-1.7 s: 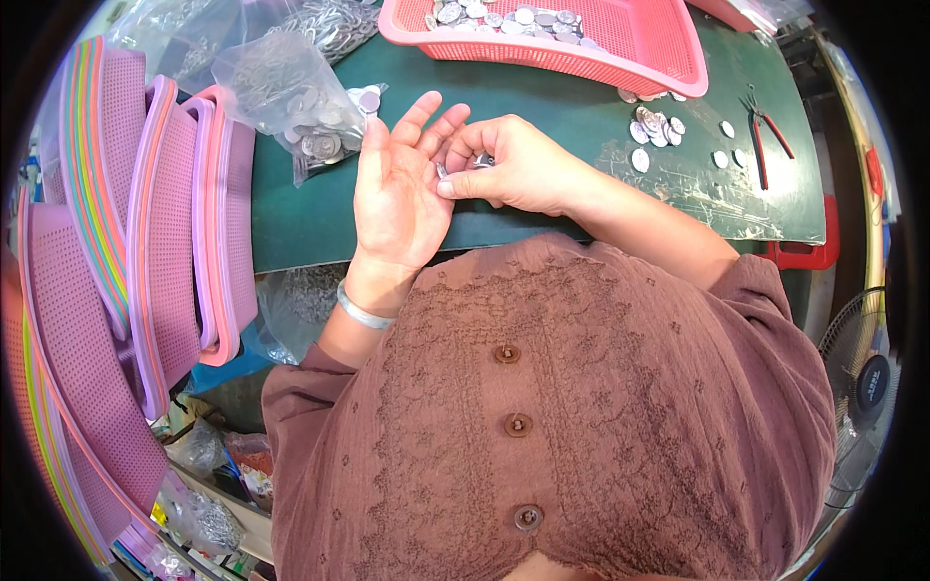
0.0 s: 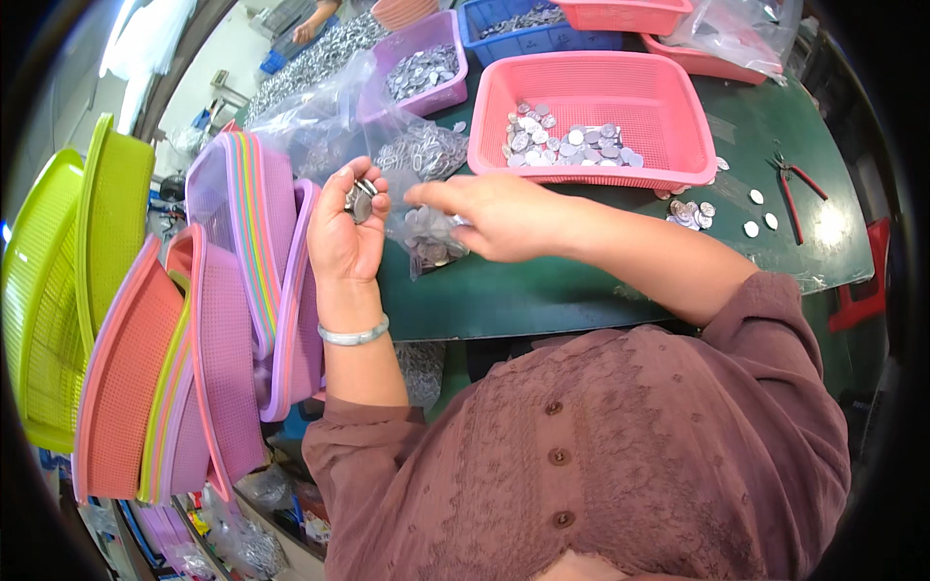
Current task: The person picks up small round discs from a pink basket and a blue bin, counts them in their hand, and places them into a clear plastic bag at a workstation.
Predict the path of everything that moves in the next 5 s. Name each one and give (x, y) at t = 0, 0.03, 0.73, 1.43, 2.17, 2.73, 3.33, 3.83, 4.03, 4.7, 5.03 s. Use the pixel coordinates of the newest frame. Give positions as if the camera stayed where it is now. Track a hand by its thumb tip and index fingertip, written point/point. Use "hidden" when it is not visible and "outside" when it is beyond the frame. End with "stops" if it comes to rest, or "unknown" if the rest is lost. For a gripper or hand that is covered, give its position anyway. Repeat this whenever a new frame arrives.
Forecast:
handful of silver discs: hidden hidden hidden hidden hidden hidden (583, 161) (565, 137) (539, 237) (529, 267) (529, 276)
left hand: (347, 174)/(364, 167) (349, 171)/(365, 166) (425, 209)/(432, 195) (504, 204)/(491, 170) (505, 204)/(488, 170) (510, 207)/(488, 170) (517, 213)/(493, 172) (510, 200)/(569, 204) (507, 197)/(555, 188) (488, 227)/(541, 218) (485, 234)/(544, 225)
right hand: (460, 231)/(419, 200) (457, 233)/(418, 203) (551, 111)/(544, 101) (539, 176)/(507, 155) (579, 187)/(530, 181) (608, 182)/(567, 178) (601, 175)/(575, 174) (582, 164)/(549, 153) (561, 251)/(529, 241) (546, 238)/(528, 225) (545, 262)/(522, 238)

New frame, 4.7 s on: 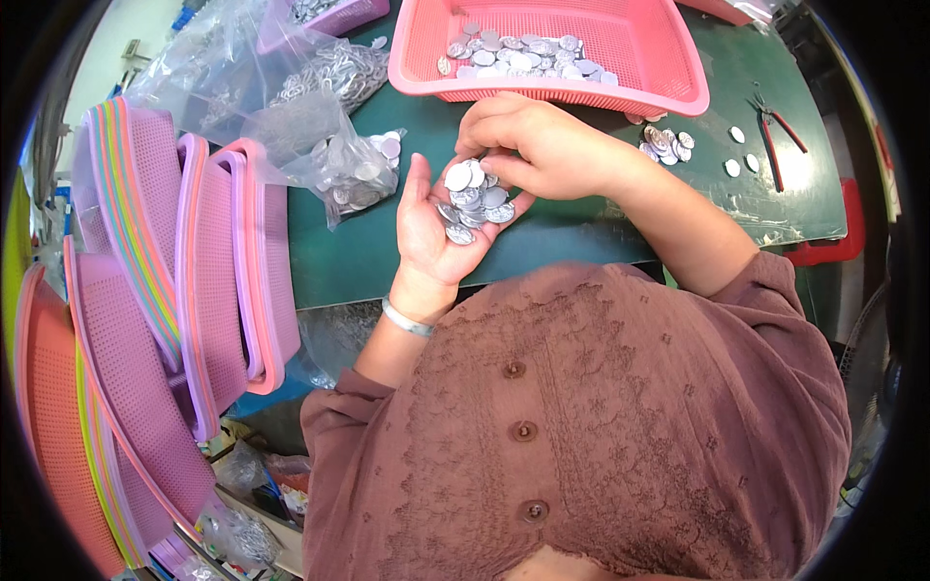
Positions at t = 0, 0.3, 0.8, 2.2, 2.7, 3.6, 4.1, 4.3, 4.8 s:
handful of silver discs: (472, 200) (474, 213) (476, 227) (473, 237) (477, 235) (478, 229) (476, 235) (474, 226) (472, 225)
left hand: (417, 155)/(485, 140) (414, 164)/(490, 148) (412, 166)/(494, 153) (415, 169)/(502, 170) (419, 168)/(506, 175) (417, 168)/(504, 167) stops
right hand: (494, 165)/(470, 150) (493, 195)/(463, 166) (478, 192)/(464, 171) (490, 228)/(460, 212) (495, 229)/(482, 214) (489, 195)/(467, 185) (483, 208)/(485, 204) (505, 145)/(504, 151) (512, 223)/(502, 202)

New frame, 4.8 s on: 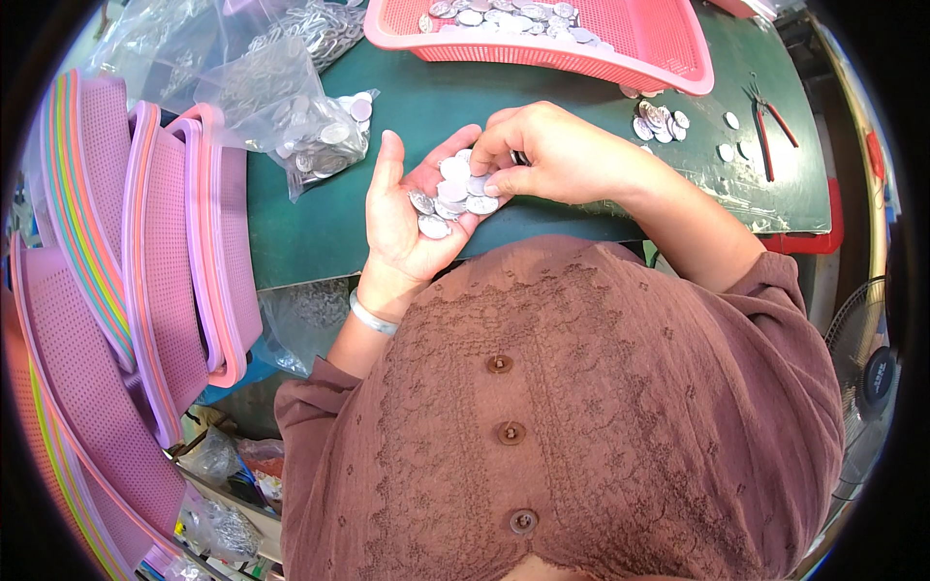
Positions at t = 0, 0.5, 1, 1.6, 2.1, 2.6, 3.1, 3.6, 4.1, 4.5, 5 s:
handful of silver discs: (450, 195) (448, 190) (445, 187) (440, 185) (431, 187) (433, 188) (435, 201) (437, 206) (434, 210) (432, 210) (440, 202)
left hand: (385, 132)/(481, 131) (383, 132)/(478, 129) (377, 131)/(476, 124) (371, 131)/(465, 120) (370, 132)/(461, 120) (369, 131)/(465, 120) (378, 131)/(481, 125) (379, 131)/(480, 132) (373, 128)/(484, 123) (372, 133)/(472, 126) (433, 144)/(459, 151)
right hand: (495, 193)/(484, 170) (493, 177)/(495, 168) (493, 119)/(483, 114) (530, 59)/(516, 88) (477, 182)/(469, 165) (520, 94)/(495, 102) (456, 161)/(463, 161) (464, 193)/(453, 177) (469, 163)/(458, 158) (463, 202)/(459, 183) (476, 142)/(483, 141)

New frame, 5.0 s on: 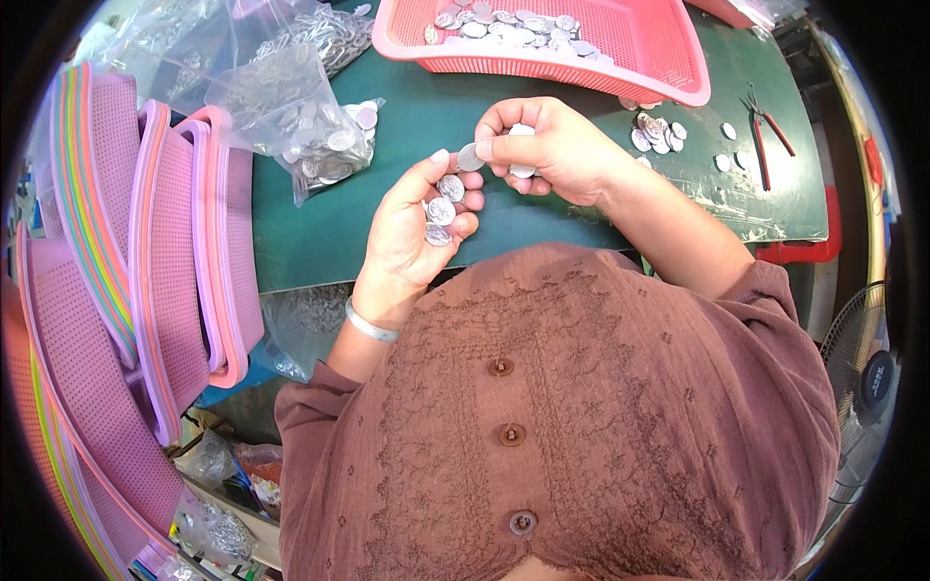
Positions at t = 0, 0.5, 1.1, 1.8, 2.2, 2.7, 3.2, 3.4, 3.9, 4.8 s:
left hand: (437, 153)/(462, 161) (454, 166)/(462, 170) (446, 169)/(465, 167) (406, 144)/(469, 135) (398, 142)/(468, 137) (405, 143)/(479, 137) unknown
right hand: (478, 152)/(485, 151) (482, 160)/(484, 164) (488, 151)/(488, 157) (519, 114)/(491, 114) (472, 183)/(462, 164) (492, 137)/(490, 147) (500, 133)/(491, 144) (496, 133)/(489, 145) (504, 111)/(504, 129) (471, 177)/(460, 178)

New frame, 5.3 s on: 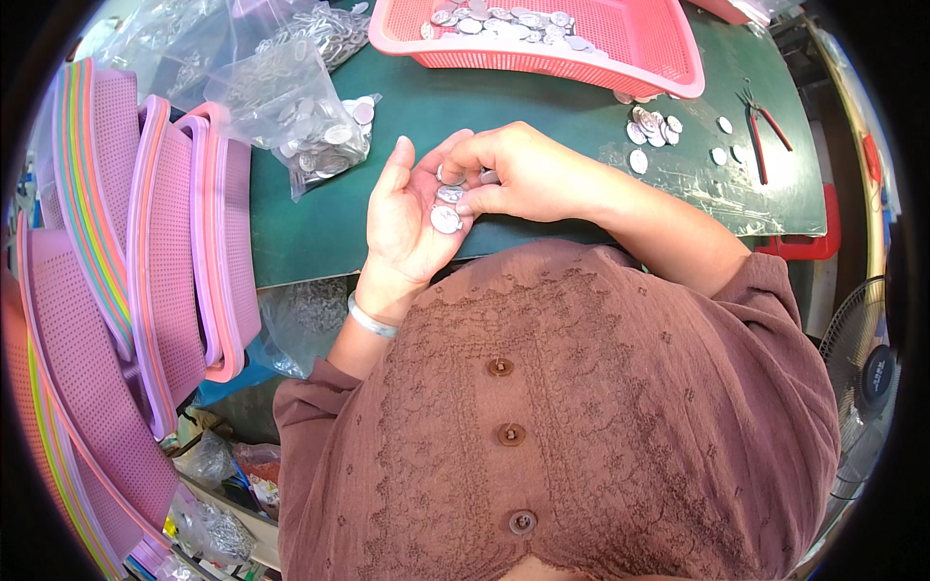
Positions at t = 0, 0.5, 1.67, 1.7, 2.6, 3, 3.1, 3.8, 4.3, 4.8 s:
small clear plastic bag of discs: (301, 119) (301, 119) (301, 119) (301, 119) (301, 119) (310, 140) (312, 138) (300, 118) stops
handful of silver discs: (448, 200) (449, 193) (452, 174) (453, 173) (249, 143) (250, 93) (255, 94) hidden hidden hidden
left hand: (401, 136)/(472, 137) (400, 137)/(477, 133) (395, 139)/(467, 130) (395, 139)/(467, 130) (208, 119)/(241, 87) (230, 57)/(245, 46) (247, 58)/(257, 48) (388, 127)/(391, 97) (452, 168)/(456, 150) (456, 164)/(467, 155)
right hand: (462, 205)/(454, 180) (475, 143)/(472, 143) (468, 149)/(466, 156) (469, 144)/(466, 151) (372, 95)/(322, 66) (334, 104)/(329, 97) (333, 107)/(327, 100) (551, 62)/(458, 12) (517, 67)/(458, 55) (525, 54)/(509, 45)

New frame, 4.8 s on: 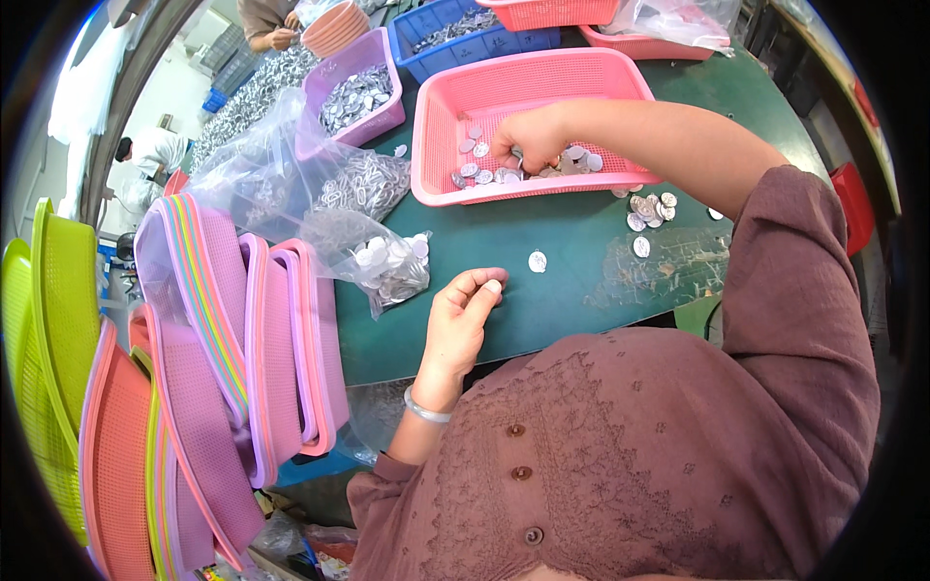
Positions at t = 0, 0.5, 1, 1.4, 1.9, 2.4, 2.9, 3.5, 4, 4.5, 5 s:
handful of silver discs: (519, 155) (489, 221) (481, 287) (490, 308) (485, 320) (492, 306) (481, 322) (491, 296) (489, 296) (493, 302) (500, 296)
left hand: (494, 283)/(503, 274) (447, 236)/(502, 219) (443, 263)/(486, 234) (439, 271)/(504, 252) (435, 274)/(501, 263) (436, 273)/(499, 263) (434, 273)/(503, 259) (433, 275)/(494, 261) (435, 273)/(493, 257) (449, 274)/(499, 260) (457, 274)/(502, 260)
right hand: (537, 172)/(523, 167) (507, 235)/(491, 225) (508, 258)/(484, 251) (498, 293)/(480, 279) (495, 317)/(478, 307) (502, 266)/(480, 276) (491, 332)/(481, 312) (498, 263)/(494, 279) (513, 234)/(493, 250) (513, 282)/(494, 261) (629, 252)/(614, 249)

